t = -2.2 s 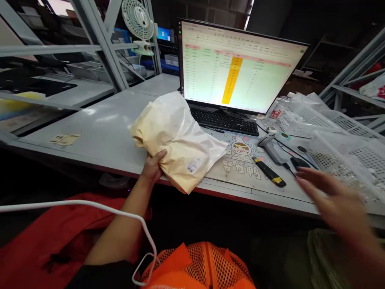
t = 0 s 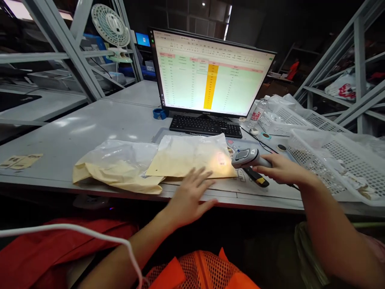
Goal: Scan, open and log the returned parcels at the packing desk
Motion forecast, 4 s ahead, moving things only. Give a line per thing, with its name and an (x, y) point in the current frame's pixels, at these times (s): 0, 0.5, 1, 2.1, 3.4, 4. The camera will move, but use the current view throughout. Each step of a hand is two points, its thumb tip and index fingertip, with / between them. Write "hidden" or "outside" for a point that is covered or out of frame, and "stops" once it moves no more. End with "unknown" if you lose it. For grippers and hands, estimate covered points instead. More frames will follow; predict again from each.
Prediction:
flat white and yellow pouch: (192, 157) (192, 157) (192, 157) (192, 157) (145, 192) (156, 187)
crumpled white and yellow pouch: (119, 166) (88, 174) hidden (212, 161) (117, 163) (121, 161)
grey barcode scanner: (250, 158) (251, 145) (248, 148) (265, 152) (257, 156) (257, 156)
left hand: (215, 198)/(215, 179) (91, 195)/(105, 178) unknown
right hand: (252, 169)/(254, 170) (248, 151)/(253, 150) (246, 154)/(250, 149) (268, 159)/(271, 166) (231, 125)/(234, 122) (215, 135)/(218, 131)

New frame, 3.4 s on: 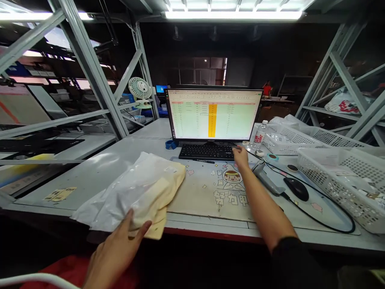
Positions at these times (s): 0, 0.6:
flat white and yellow pouch: (155, 223) (166, 218)
left hand: (141, 219)/(123, 213) (138, 229)/(151, 201)
right hand: (234, 149)/(237, 146) (221, 159)/(224, 155)

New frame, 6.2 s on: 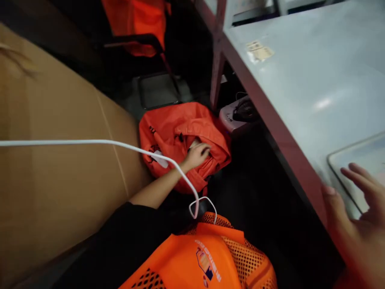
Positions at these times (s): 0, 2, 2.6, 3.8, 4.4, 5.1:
tan padded mailer with black logo: hidden hidden (185, 141) outside outside outside
red-orange sack: (183, 144) hidden (313, 175) stops
right hand: (322, 191)/(344, 168) (282, 167)/(303, 140) (292, 172)/(311, 152) outside unknown

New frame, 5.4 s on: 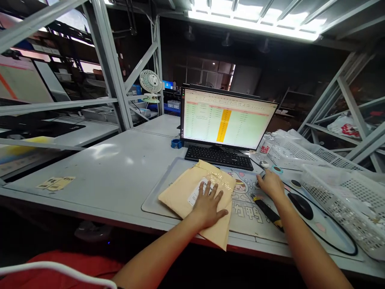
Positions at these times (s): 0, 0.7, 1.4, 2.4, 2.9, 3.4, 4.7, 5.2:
grey barcode scanner: (265, 176) (272, 187) stops
black and yellow utility knife: (268, 213) (265, 210) (263, 207) (247, 189) (267, 197) hidden (272, 214) (272, 214)
tan padded mailer with black logo: (197, 199) (197, 198) (200, 202) (210, 215) (190, 209) (185, 268) outside outside
left hand: (230, 211)/(222, 191) (229, 209)/(223, 190) (209, 258)/(221, 220) (192, 181)/(192, 186) (168, 163)/(165, 176) (203, 196)/(199, 203) outside/(189, 288) outside
right hand: (250, 171)/(255, 168) (235, 165)/(236, 155) (262, 212)/(260, 201) (245, 184)/(233, 168) (264, 197)/(261, 188) (222, 210)/(222, 211) (193, 276)/(198, 276) (223, 225)/(222, 224)

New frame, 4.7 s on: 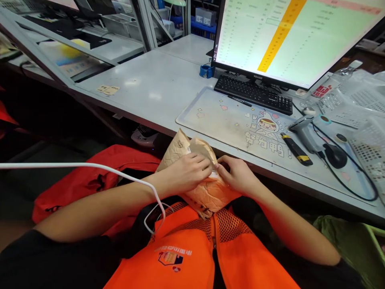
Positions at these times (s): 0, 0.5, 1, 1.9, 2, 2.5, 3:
tan padded mailer with black logo: (199, 178) (210, 172) (206, 189) (204, 186) (193, 192) (195, 194) (233, 180)
white and yellow pouch with black logo: hidden hidden hidden hidden (207, 170) (220, 165) (196, 118)
left hand: (211, 175)/(210, 170) (216, 228)/(202, 229) (200, 187)/(204, 172) (185, 172)/(192, 164) (175, 178)/(179, 160) (181, 189)/(184, 169) (188, 154)/(188, 142)
right hand: (214, 166)/(216, 168) (243, 146)/(241, 147) (209, 173)/(216, 181) (205, 184)/(205, 187) (217, 178)/(214, 184) (237, 172)/(231, 168) (265, 192)/(268, 165)

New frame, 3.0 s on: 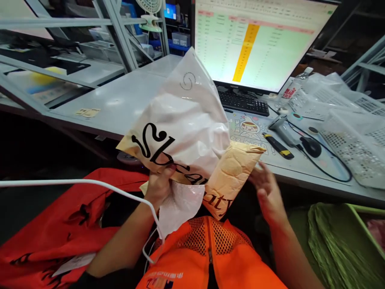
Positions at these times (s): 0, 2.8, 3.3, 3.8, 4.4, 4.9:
white and yellow pouch with black logo: (180, 128) (199, 133) (199, 129) (201, 129) (199, 130) (198, 130)
left hand: (176, 164)/(176, 152) (207, 131)/(202, 119) (215, 138)/(214, 127) stops

